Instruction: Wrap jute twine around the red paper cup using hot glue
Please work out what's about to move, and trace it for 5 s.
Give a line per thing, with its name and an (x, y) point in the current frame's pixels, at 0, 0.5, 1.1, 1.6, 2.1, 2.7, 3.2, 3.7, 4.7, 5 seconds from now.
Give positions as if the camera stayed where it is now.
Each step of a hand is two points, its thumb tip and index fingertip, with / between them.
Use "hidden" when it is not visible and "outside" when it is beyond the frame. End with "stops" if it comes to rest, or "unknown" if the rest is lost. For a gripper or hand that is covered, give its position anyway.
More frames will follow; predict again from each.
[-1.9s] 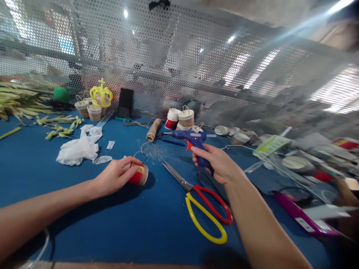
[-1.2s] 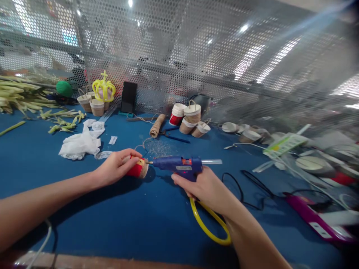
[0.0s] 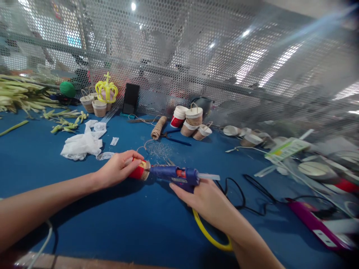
blue hot glue gun: (179, 175) (180, 174) (180, 173) (181, 170) (181, 169) (181, 175) (180, 167) (181, 170) (180, 168) (176, 165)
left hand: (140, 161)/(143, 161) (141, 163)/(144, 162) (140, 166)/(145, 164) (139, 169)/(146, 165) (138, 169)/(146, 165) (140, 166)/(145, 164) (139, 173)/(146, 169) (139, 170)/(145, 166) (139, 170)/(145, 165) (140, 173)/(147, 169)
right hand: (173, 183)/(173, 185) (175, 182)/(173, 187) (174, 179)/(180, 190) (175, 177)/(173, 181) (173, 177)/(186, 191) (175, 182)/(182, 193) (171, 176)/(187, 189) (174, 178)/(184, 188) (173, 176)/(186, 190) (170, 174)/(183, 187)

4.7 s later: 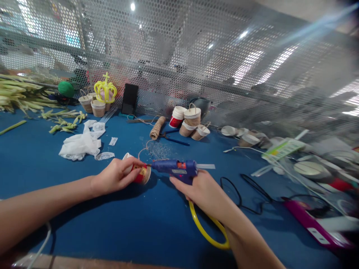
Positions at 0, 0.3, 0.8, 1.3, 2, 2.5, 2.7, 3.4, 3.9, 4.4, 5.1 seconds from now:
red paper cup: (140, 173) (141, 173) (137, 164) (138, 165) (144, 181) (142, 180) (141, 181) (143, 187) (142, 184) (143, 188) (143, 188)
blue hot glue gun: (178, 168) (174, 165) (194, 146) (193, 157) stops
jute twine strand: (145, 149) (145, 149) (145, 149) (145, 149) (150, 157) (159, 166) stops
left hand: (138, 170)/(144, 165) (138, 173)/(145, 170) (135, 158)/(139, 157) (135, 161)/(140, 157) (140, 186)/(149, 181) (142, 172)/(147, 166) (143, 171)/(147, 167) (143, 181)/(149, 174) (145, 176)/(148, 170) (143, 183)/(149, 175) (143, 183)/(148, 175)
right hand: (171, 176)/(184, 189) (169, 174)/(182, 187) (193, 148)/(195, 159) (158, 170)/(160, 172) (150, 161)/(142, 164) (160, 158)/(159, 160) (160, 159)/(160, 162) (156, 162)/(156, 168) (160, 161)/(159, 165) (156, 164)/(157, 171) (156, 166)/(158, 173)

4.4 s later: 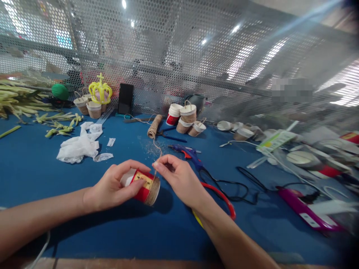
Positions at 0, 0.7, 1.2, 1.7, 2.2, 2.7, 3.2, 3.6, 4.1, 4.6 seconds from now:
red paper cup: (142, 186) (142, 186) (142, 188) (137, 167) (139, 169) (139, 168) (138, 168) (138, 168) (140, 165) (149, 175)
jute twine strand: (156, 167) (157, 164) (154, 164) (146, 149) (146, 149) (146, 149) (146, 149) (146, 149) (146, 149) (156, 153)
left hand: (142, 181)/(148, 173) (142, 181)/(147, 173) (141, 181)/(147, 173) (138, 159)/(140, 156) (139, 166)/(143, 161) (139, 166)/(143, 160) (139, 164)/(143, 159) (139, 163)/(142, 157) (141, 157)/(145, 144) (152, 171)/(159, 162)
right hand: (154, 162)/(155, 168) (154, 164)/(156, 171) (151, 165)/(153, 173) (147, 171)/(149, 171) (149, 173)/(150, 174) (148, 173)/(151, 174) (148, 171)/(151, 174) (147, 174)/(151, 174) (154, 177)/(158, 177) (159, 151)/(151, 152)

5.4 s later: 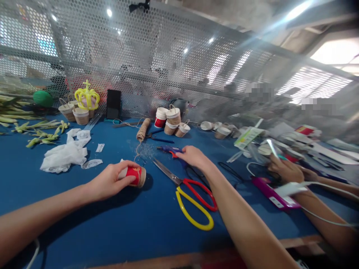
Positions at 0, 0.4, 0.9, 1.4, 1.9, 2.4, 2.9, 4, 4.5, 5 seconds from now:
blue hot glue gun: (174, 152) (176, 142) (172, 159) (167, 167) (167, 171) (168, 169) (169, 170) (169, 166) (170, 173) (169, 167)
right hand: (177, 149)/(178, 148) (175, 150)/(175, 151) (165, 171)/(172, 179) (163, 176)/(179, 189) (164, 179)/(180, 190) (164, 177)/(178, 187) (165, 179)/(180, 193) (166, 175)/(179, 187) (166, 182)/(171, 192) (165, 176)/(181, 189)

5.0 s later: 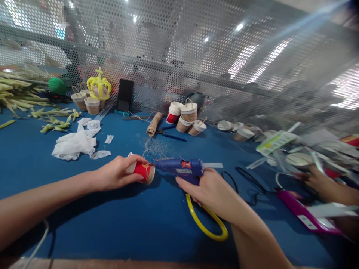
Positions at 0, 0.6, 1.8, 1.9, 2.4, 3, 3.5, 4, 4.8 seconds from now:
red paper cup: (141, 172) (140, 170) (141, 172) (141, 172) (140, 170) (142, 172) (143, 165) (146, 173) (144, 180)
blue hot glue gun: (183, 168) (184, 174) (183, 167) (184, 169) (184, 173) (182, 161) (191, 145) (192, 154) (192, 154)
jute twine strand: (147, 146) (147, 146) (147, 146) (147, 146) (147, 146) (147, 146) (147, 146) (152, 155) (163, 164)
left hand: (143, 176)/(147, 165) (144, 171)/(146, 163) (143, 175)/(147, 165) (143, 175)/(147, 165) (144, 173)/(147, 164) (142, 177)/(148, 166) (142, 180)/(151, 168) (143, 190)/(155, 177) (148, 178)/(147, 164)
right hand: (178, 178)/(195, 195) (178, 182)/(191, 198) (178, 176)/(193, 192) (179, 178)/(196, 196) (180, 183)/(194, 199) (174, 171)/(181, 181) (189, 146)/(189, 155) (158, 151)/(151, 161) (164, 153)/(163, 157)

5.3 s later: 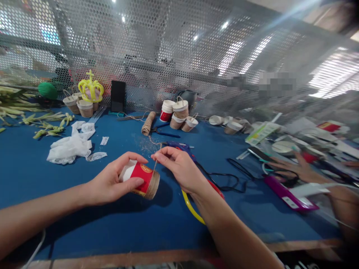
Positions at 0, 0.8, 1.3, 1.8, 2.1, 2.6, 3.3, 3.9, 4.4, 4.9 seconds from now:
red paper cup: (141, 179) (141, 181) (138, 163) (136, 163) (138, 169) (141, 177) (135, 167) stops
blue hot glue gun: (183, 148) (183, 148) (183, 148) (183, 148) (183, 148) (183, 148) (182, 148) (185, 136) (183, 155) (173, 166)
jute twine strand: (155, 161) (153, 160) (144, 143) (144, 143) (148, 155) (142, 157) (138, 144) stops
left hand: (143, 179)/(143, 164) (139, 184)/(145, 168) (136, 172)/(140, 157) (139, 161)/(143, 151) (140, 166)/(147, 160) (142, 174)/(150, 168) (136, 164)/(143, 163) stops
right hand: (154, 154)/(154, 158) (149, 161)/(150, 165) (158, 150)/(156, 159) (148, 167)/(153, 171) (154, 154)/(150, 156) (150, 154)/(140, 157) (183, 150)/(190, 154) (182, 146)/(186, 148) (171, 165)/(178, 172) (168, 173)/(169, 178)

